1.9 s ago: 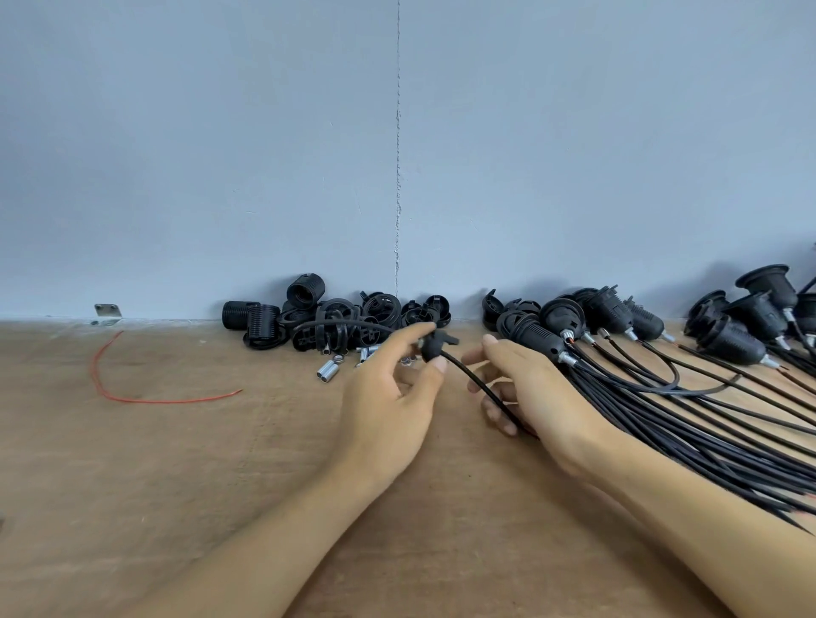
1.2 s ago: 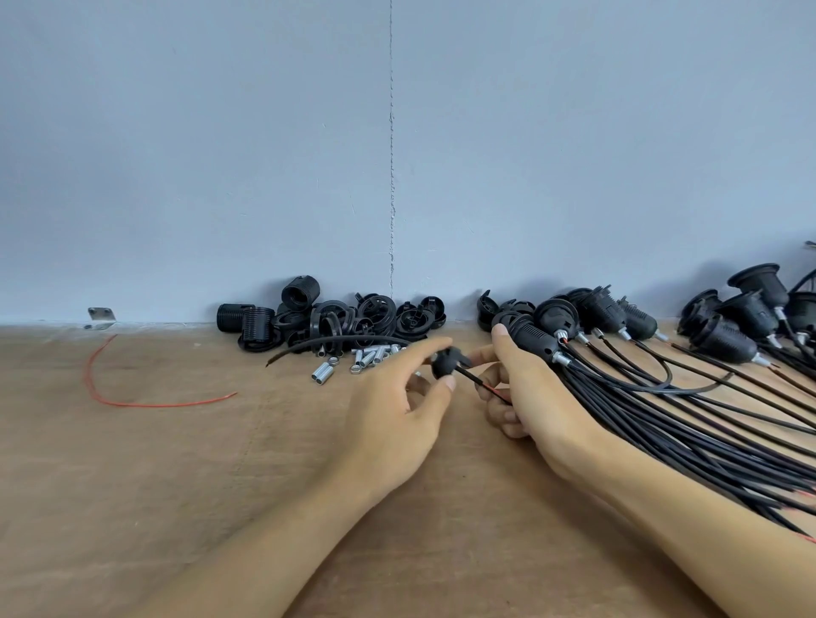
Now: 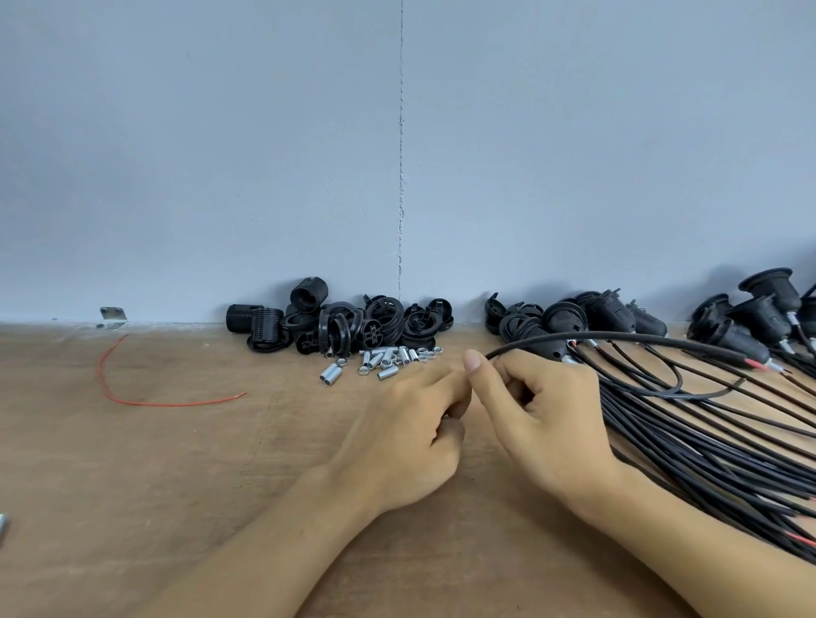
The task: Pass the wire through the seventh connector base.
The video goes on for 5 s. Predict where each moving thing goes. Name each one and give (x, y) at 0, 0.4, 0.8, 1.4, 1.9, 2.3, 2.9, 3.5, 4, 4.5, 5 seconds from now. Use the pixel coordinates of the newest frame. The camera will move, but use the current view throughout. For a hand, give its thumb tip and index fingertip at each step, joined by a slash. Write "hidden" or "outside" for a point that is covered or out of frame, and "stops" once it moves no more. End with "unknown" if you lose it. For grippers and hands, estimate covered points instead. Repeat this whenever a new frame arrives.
black connector base cap: (446, 384) (441, 391) (437, 398) (438, 407) (441, 408) (441, 409) (440, 408) (439, 408) (471, 388) (498, 385) (504, 383)
black cable with red and black wires: (599, 336) (605, 403) (602, 408) (557, 411) (566, 411) (566, 411) (564, 412) (563, 411) (586, 405) (603, 416) (603, 413)
black threaded socket body: (267, 326) (267, 326) (267, 326) (267, 326) (264, 323) (269, 328) (265, 327) (268, 335) (345, 322) (424, 370) (409, 370)
left hand: (442, 417)/(453, 418) (440, 425)/(465, 417) (428, 417)/(441, 387) (297, 351)/(276, 310) (292, 361)/(277, 329) (279, 364)/(277, 326) (283, 350)/(263, 320) (283, 337)/(266, 335) (364, 324)/(350, 301) (406, 360)/(428, 357) (403, 360)/(425, 358)
right hand: (475, 347)/(499, 409) (469, 363)/(456, 357) (461, 374)/(468, 383) (429, 424)/(416, 397) (431, 425)/(420, 402) (433, 426)/(420, 402) (431, 425)/(418, 402) (430, 425)/(417, 399) (463, 394)/(450, 382) (470, 376)/(472, 382) (459, 374)/(462, 376)

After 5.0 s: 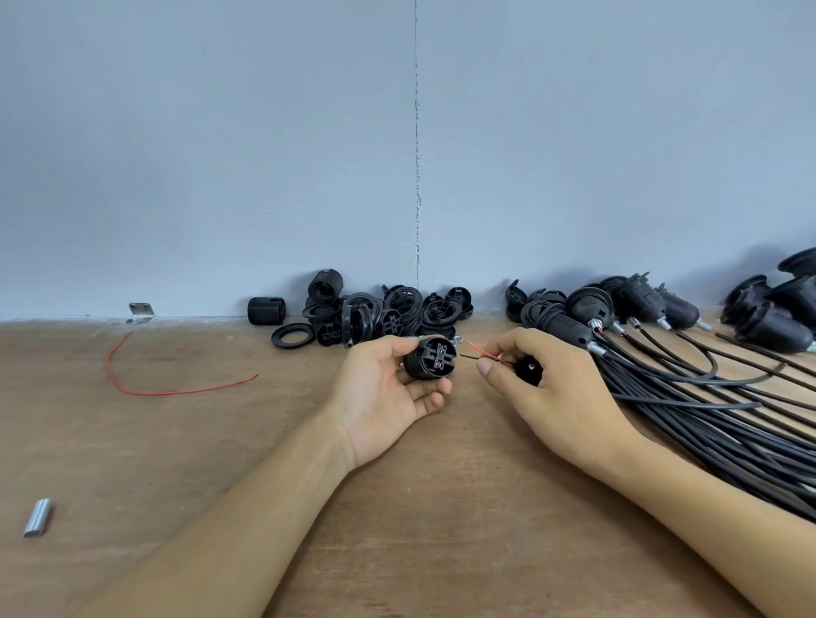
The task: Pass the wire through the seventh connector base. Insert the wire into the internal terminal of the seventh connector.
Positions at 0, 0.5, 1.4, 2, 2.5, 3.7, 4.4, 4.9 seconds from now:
black connector base cap: (528, 370) (523, 374) (528, 376) (529, 380) (535, 379) (533, 378) (537, 373) (528, 391)
black threaded socket body: (430, 358) (436, 363) (441, 367) (448, 370) (453, 371) (453, 368) (464, 365) (442, 367)
left hand: (424, 348)/(446, 347) (426, 352)/(456, 350) (438, 356)/(456, 354) (449, 356)/(468, 361) (460, 354)/(474, 362) (451, 342)/(479, 363) (465, 339)/(477, 359) (441, 338)/(472, 354)
right hand: (482, 361)/(485, 363) (474, 362)/(473, 371) (477, 364)/(478, 377) (478, 370)/(477, 383) (482, 359)/(485, 375) (483, 358)/(484, 374) (494, 348)/(492, 363) (478, 366)/(473, 366)

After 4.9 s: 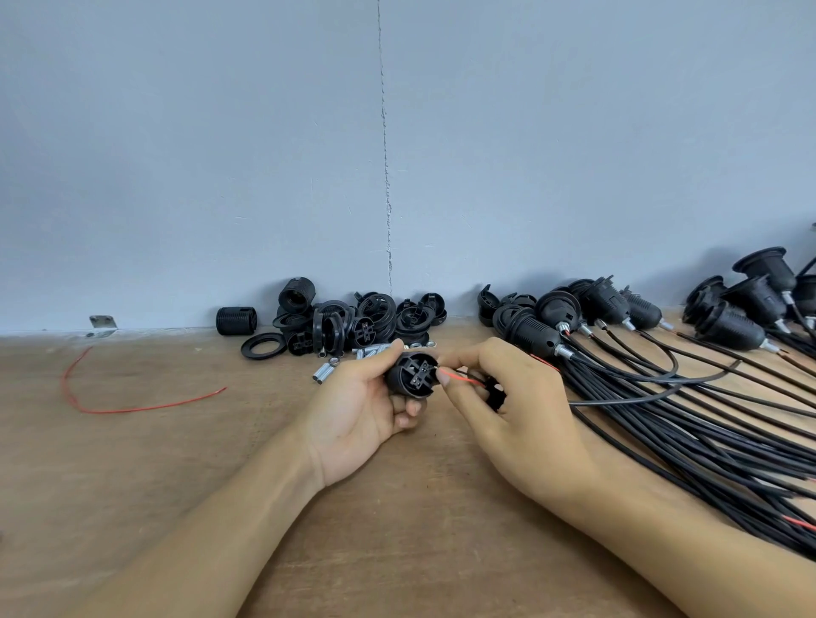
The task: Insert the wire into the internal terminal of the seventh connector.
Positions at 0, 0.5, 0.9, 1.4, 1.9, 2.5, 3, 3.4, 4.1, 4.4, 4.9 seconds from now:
black cable with red and black wires: (589, 403) (593, 400) (590, 404) (592, 407) (592, 409) (591, 408) (594, 410) (601, 413) stops
black threaded socket body: (412, 375) (418, 376) (423, 380) (417, 376) (411, 370) (412, 376) (414, 380) (424, 376) stops
left hand: (410, 345)/(441, 360) (417, 344)/(436, 368) (423, 346)/(441, 371) (416, 347)/(438, 364) (408, 344)/(436, 361) (409, 345)/(441, 361) (414, 346)/(441, 360) (423, 350)/(444, 361) (423, 365)/(437, 352) (426, 377)/(439, 359) (426, 355)/(448, 364)
right hand: (446, 373)/(441, 373) (451, 372)/(454, 374) (452, 372)/(452, 376) (451, 372)/(452, 374) (448, 377)/(452, 379) (444, 377)/(444, 378) (446, 378)/(445, 380) (459, 374)/(460, 376) stops

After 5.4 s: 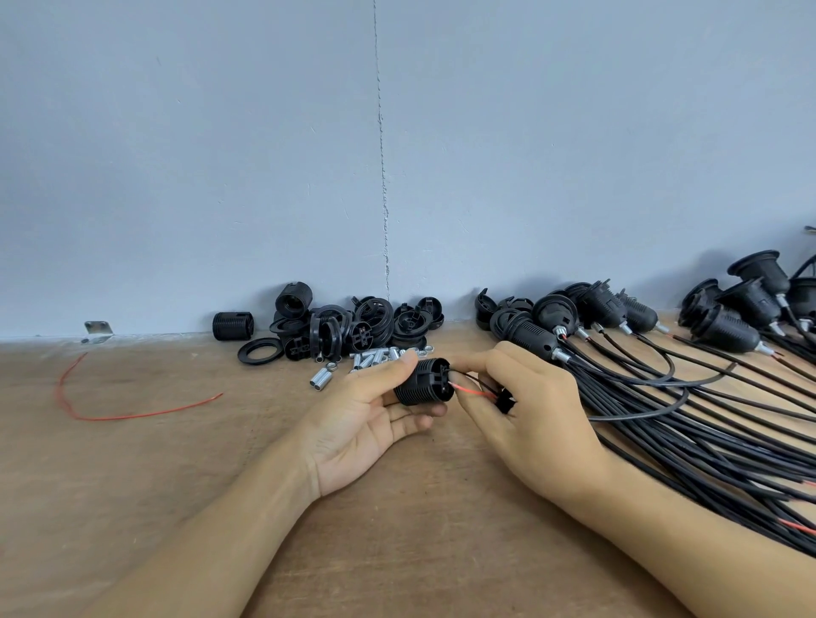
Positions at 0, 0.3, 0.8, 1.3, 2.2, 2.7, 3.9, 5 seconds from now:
black connector base cap: (505, 401) (503, 401) (503, 404) hidden hidden (493, 433) (488, 436) (493, 442)
black threaded socket body: (425, 381) (428, 384) (428, 387) (431, 384) (431, 384) (431, 386) (435, 388) (437, 392)
left hand: (422, 356)/(444, 368) (427, 362)/(444, 376) (425, 377)/(434, 364) (428, 381)/(434, 359) (423, 369)/(437, 372) (424, 369)/(443, 374) (429, 368)/(441, 375) (433, 372)/(441, 377)
right hand: (459, 376)/(455, 366) (461, 377)/(459, 377) (458, 383)/(459, 390) (458, 370)/(466, 396) (459, 373)/(459, 387) (456, 371)/(463, 391) (462, 374)/(459, 387) (465, 379)/(467, 396)

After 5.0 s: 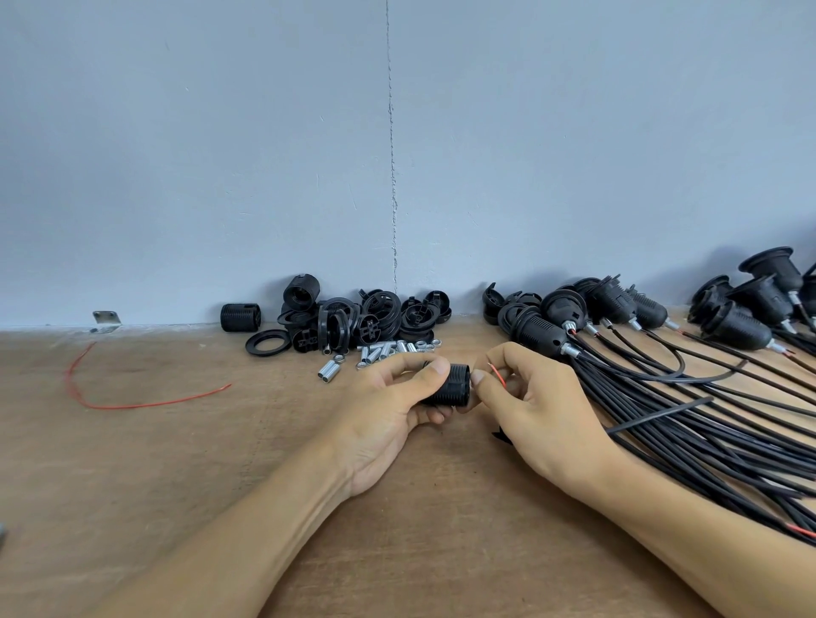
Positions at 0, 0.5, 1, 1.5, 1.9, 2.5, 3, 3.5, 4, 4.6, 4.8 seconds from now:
black connector base cap: (502, 436) (498, 418) (499, 420) (511, 406) (512, 409) hidden hidden hidden hidden hidden hidden
black threaded socket body: (446, 385) (429, 372) (422, 371) (423, 375) (425, 374) (426, 377) (424, 378) (427, 380) stops
left hand: (443, 365)/(450, 370) (427, 344)/(443, 366) (421, 337)/(430, 366) (424, 337)/(430, 364) (426, 335)/(430, 364) (430, 335)/(432, 363) (425, 331)/(421, 367) (430, 330)/(426, 367) (433, 333)/(412, 373) stops
right hand: (475, 373)/(478, 389) (458, 369)/(464, 360) (457, 376)/(459, 389) (449, 395)/(457, 408) (448, 399)/(458, 412) (448, 403)/(460, 418) (450, 396)/(449, 405) (451, 400)/(452, 411) (448, 405)/(451, 419) (453, 402)/(452, 406) (452, 403)/(452, 408)

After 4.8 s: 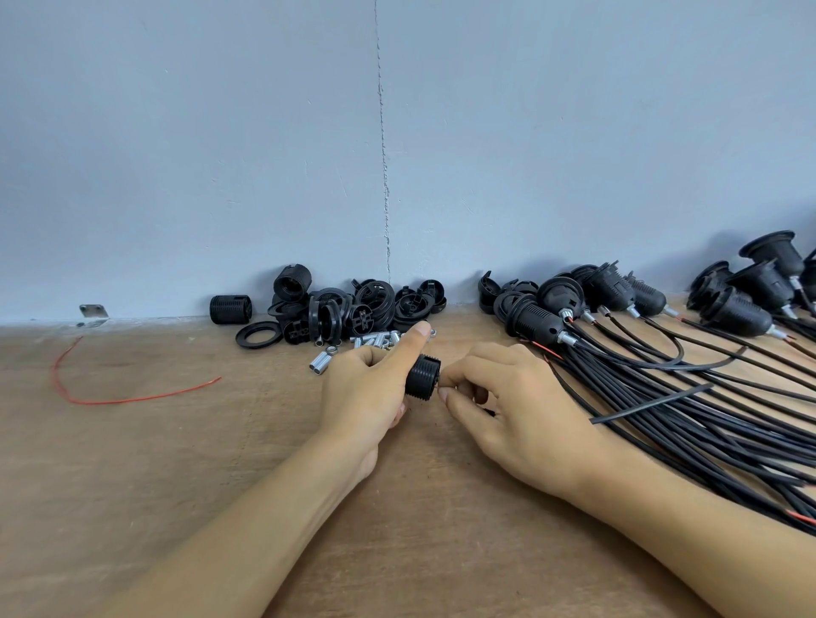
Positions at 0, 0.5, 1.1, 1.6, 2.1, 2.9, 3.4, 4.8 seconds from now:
left hand: (426, 321)/(400, 365) (425, 321)/(405, 364) (415, 308)/(395, 364) (416, 307)/(398, 365) (405, 305)/(398, 355) (415, 311)/(398, 365) (418, 311)/(395, 371) (421, 315)/(404, 349)
right hand: (445, 394)/(446, 399) (445, 388)/(450, 396) (446, 380)/(451, 390) (445, 383)/(447, 392) (437, 383)/(438, 383) (446, 380)/(444, 391) (447, 377)/(448, 391) (441, 370)/(441, 378)

